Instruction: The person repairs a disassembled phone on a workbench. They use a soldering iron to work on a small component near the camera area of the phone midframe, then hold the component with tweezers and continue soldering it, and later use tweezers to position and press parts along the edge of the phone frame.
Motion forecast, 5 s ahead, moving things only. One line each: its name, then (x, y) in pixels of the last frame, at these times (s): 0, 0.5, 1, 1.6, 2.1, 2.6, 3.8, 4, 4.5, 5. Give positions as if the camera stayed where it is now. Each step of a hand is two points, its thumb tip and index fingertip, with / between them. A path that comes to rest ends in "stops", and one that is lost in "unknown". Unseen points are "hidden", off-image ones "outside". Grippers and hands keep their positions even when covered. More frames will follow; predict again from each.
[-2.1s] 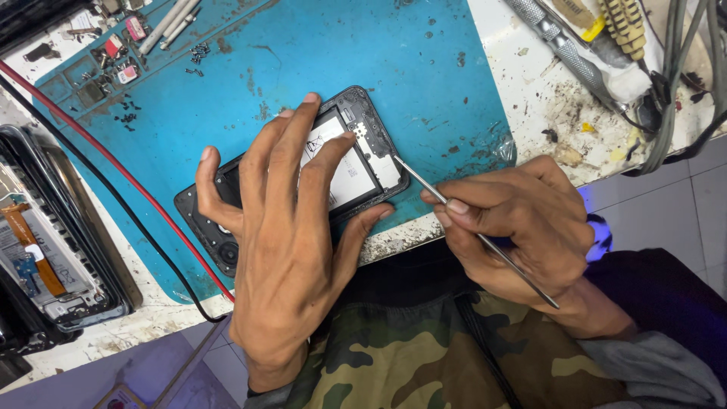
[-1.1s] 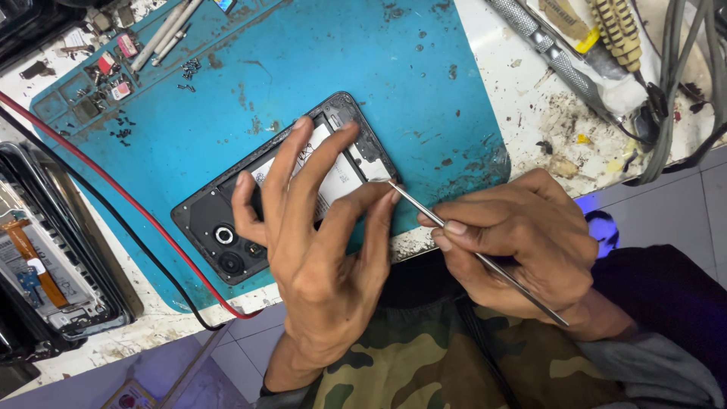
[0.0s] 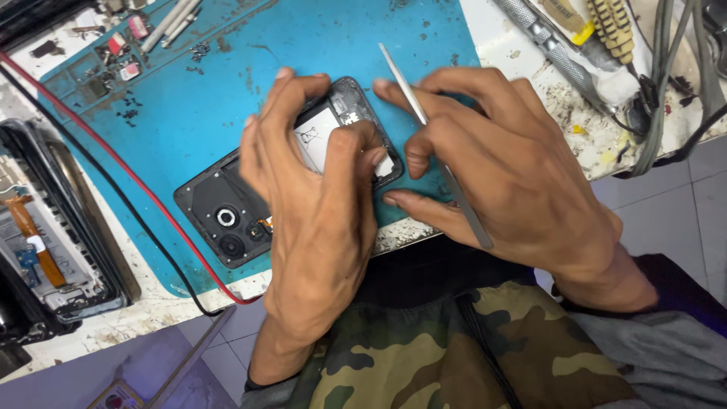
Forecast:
opened black phone with white battery label: (289, 173) (233, 208) (204, 211) (169, 242) (164, 242) (169, 228) (188, 218) (187, 217) (191, 216) (188, 220)
metal tweezers: (437, 148) (365, 162) (444, 242) (413, 267) (406, 254) (388, 263) (397, 251) (395, 252) (353, 264) (357, 204)
left hand: (371, 156)/(369, 130) (336, 209)/(336, 185) (293, 223)/(298, 204) (251, 249)/(232, 244) (230, 241)/(215, 235) (236, 237)/(222, 219) (265, 214)/(251, 188) (263, 209)/(248, 187) (267, 208)/(258, 181) (275, 219)/(252, 191)
right hand: (409, 204)/(429, 161) (332, 244)/(357, 174) (423, 236)/(432, 207) (385, 249)/(388, 236) (380, 244)/(385, 229) (359, 235)/(371, 241) (365, 233)/(384, 224) (367, 239)/(377, 233) (325, 239)/(353, 231) (327, 222)/(317, 202)

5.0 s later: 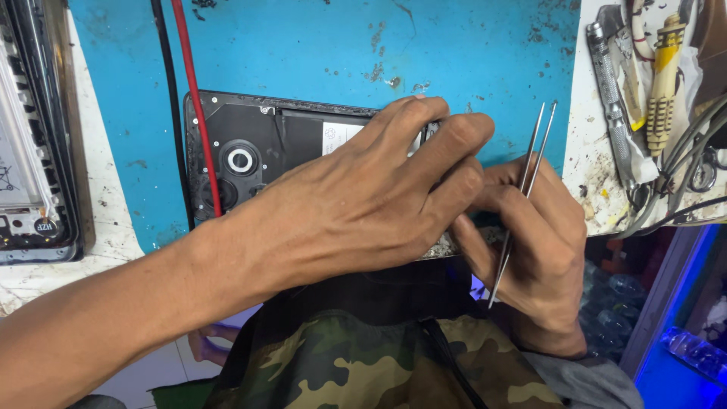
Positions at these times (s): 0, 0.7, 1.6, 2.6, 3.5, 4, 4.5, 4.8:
opened black phone with white battery label: (317, 166) (323, 164) (403, 183) (399, 141) (388, 126) (379, 131) (380, 136) (365, 133)
metal tweezers: (520, 204) (579, 167) (705, 197) (562, 239) (552, 212) (549, 228) (560, 237) (545, 226)
left hand: (439, 195)/(453, 158) (448, 193)/(477, 128) (541, 236)/(509, 203) (474, 205)/(494, 143) (443, 165)/(485, 136) (436, 169)/(474, 140) (440, 171)/(482, 142) (420, 165)/(467, 135)
right hand: (451, 214)/(468, 190) (490, 156)/(513, 157) (671, 160)/(677, 159) (530, 219)/(552, 206) (522, 188)/(549, 191) (514, 193)/(544, 204) (526, 198)/(549, 211) (512, 189)/(540, 205)

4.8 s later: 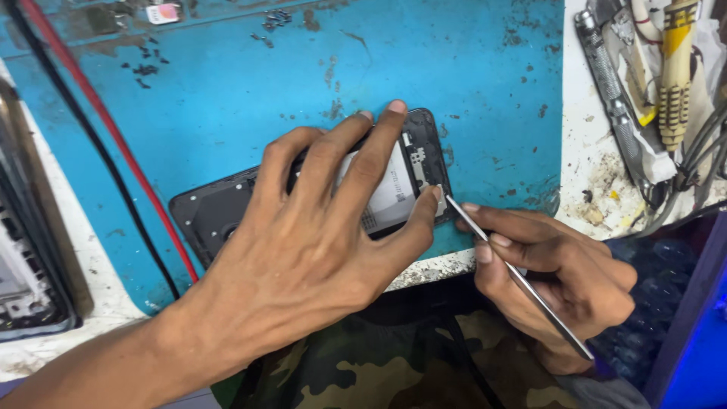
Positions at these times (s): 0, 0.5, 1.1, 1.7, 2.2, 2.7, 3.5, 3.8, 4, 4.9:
right hand: (481, 236)/(514, 250) (487, 246)/(522, 259) (481, 242)/(515, 257) (480, 236)/(515, 254) (475, 235)/(509, 251) (473, 233)/(510, 252) (474, 224)/(509, 242) (480, 231)/(512, 248) (472, 227)/(502, 239) (479, 221)/(503, 230)

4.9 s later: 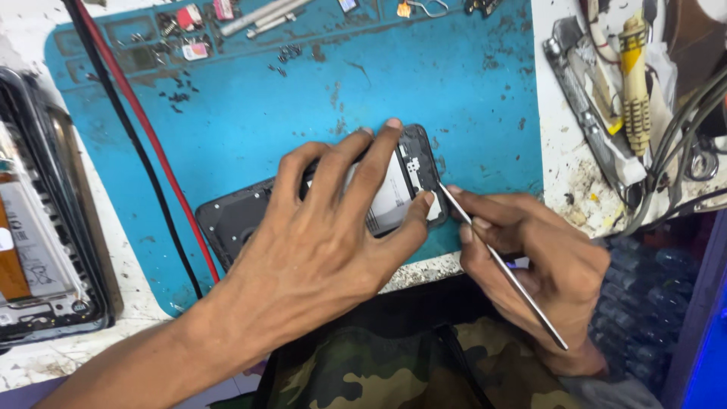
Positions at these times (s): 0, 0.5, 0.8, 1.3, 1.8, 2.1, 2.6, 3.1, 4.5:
opened black phone with white battery label: (324, 209) (320, 209) (318, 209) (319, 206) (322, 207) (326, 208) (336, 210) (345, 216) (342, 217)
metal tweezers: (502, 266) (489, 225) (490, 218) (503, 261) (505, 259) (509, 265) (527, 270) (518, 267) (532, 281)
left hand: (383, 230)/(416, 195) (384, 236)/(420, 192) (381, 235)/(417, 191) (375, 232)/(411, 189) (381, 232)/(415, 190) (384, 227)/(423, 191) (392, 229)/(434, 196) (402, 237)/(443, 207) (399, 240)/(438, 209)
right hand: (465, 216)/(486, 223) (461, 196)/(481, 197) (453, 179)/(472, 181) (470, 230)/(490, 239) (471, 228)/(491, 238) (474, 232)/(499, 244) (479, 230)/(506, 240) (485, 235)/(502, 237) (484, 238)/(502, 242)

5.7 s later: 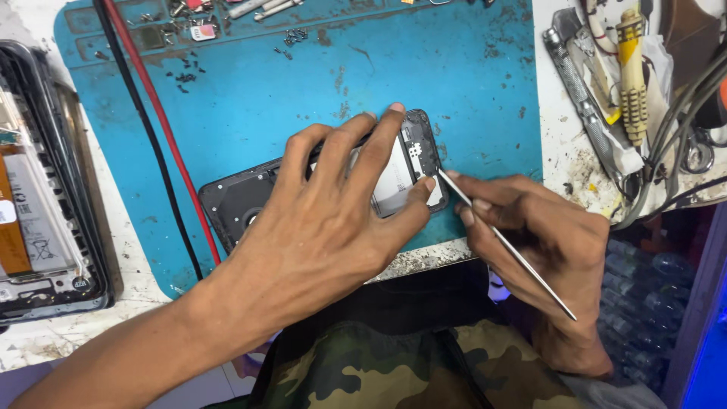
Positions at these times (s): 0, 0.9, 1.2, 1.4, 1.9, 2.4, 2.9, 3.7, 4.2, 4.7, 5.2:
metal tweezers: (507, 244) (507, 241) (503, 239) (510, 246) (510, 243) (496, 231) (495, 238) (505, 230) (493, 201) (577, 214) (671, 294)
left hand: (381, 215)/(415, 180) (374, 213)/(417, 183) (381, 214)/(423, 183) (384, 217)/(420, 184) (387, 217)/(423, 188) (384, 216)/(423, 183) (381, 215)/(420, 182) (382, 219)/(428, 183) (385, 218)/(428, 181) (461, 259)/(459, 197) (537, 268)/(534, 254)
right hand: (468, 203)/(487, 211) (469, 209)/(489, 212) (470, 205)/(489, 210) (469, 206)/(484, 203) (468, 204)/(486, 209) (463, 204)/(485, 207) (458, 191)/(474, 193) (460, 191)/(484, 200) (463, 174)/(491, 180) (520, 200)/(535, 195) (635, 284)/(639, 279)

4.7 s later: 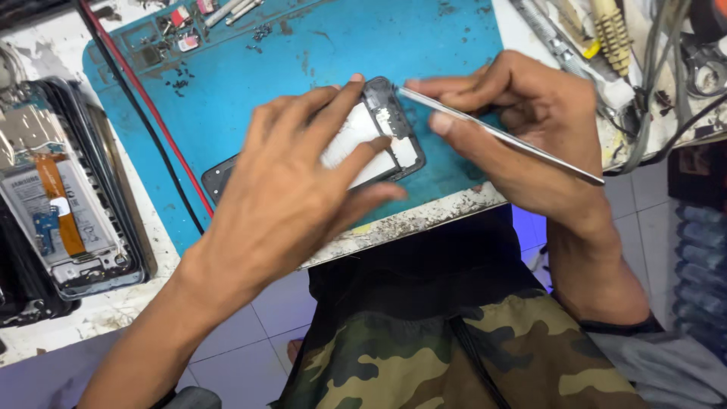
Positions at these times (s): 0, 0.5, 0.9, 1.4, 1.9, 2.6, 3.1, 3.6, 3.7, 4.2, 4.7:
metal tweezers: (500, 135) (619, 204) (621, 207) (494, 207) (464, 190) (490, 197) (600, 183) (547, 187) (527, 184) (458, 122) (431, 104)
left hand: (399, 194)/(383, 135) (459, 188)/(448, 173) (549, 79)/(568, 43) (441, 52)/(434, 31) (355, 103)/(364, 79) (399, 125)/(406, 118) (426, 47)/(410, 49) (493, 21)/outside (449, 64)/outside (383, 173)/(364, 95) (357, 165)/(335, 103)
right hand: (443, 131)/(460, 125) (576, 198)/(587, 195) (573, 185)/(612, 175) (445, 180)/(475, 176) (423, 156)/(452, 167) (452, 165)/(476, 172) (589, 172)/(590, 173) (505, 164)/(539, 154) (486, 165)/(507, 149) (406, 131)/(440, 103) (368, 98)/(399, 66)

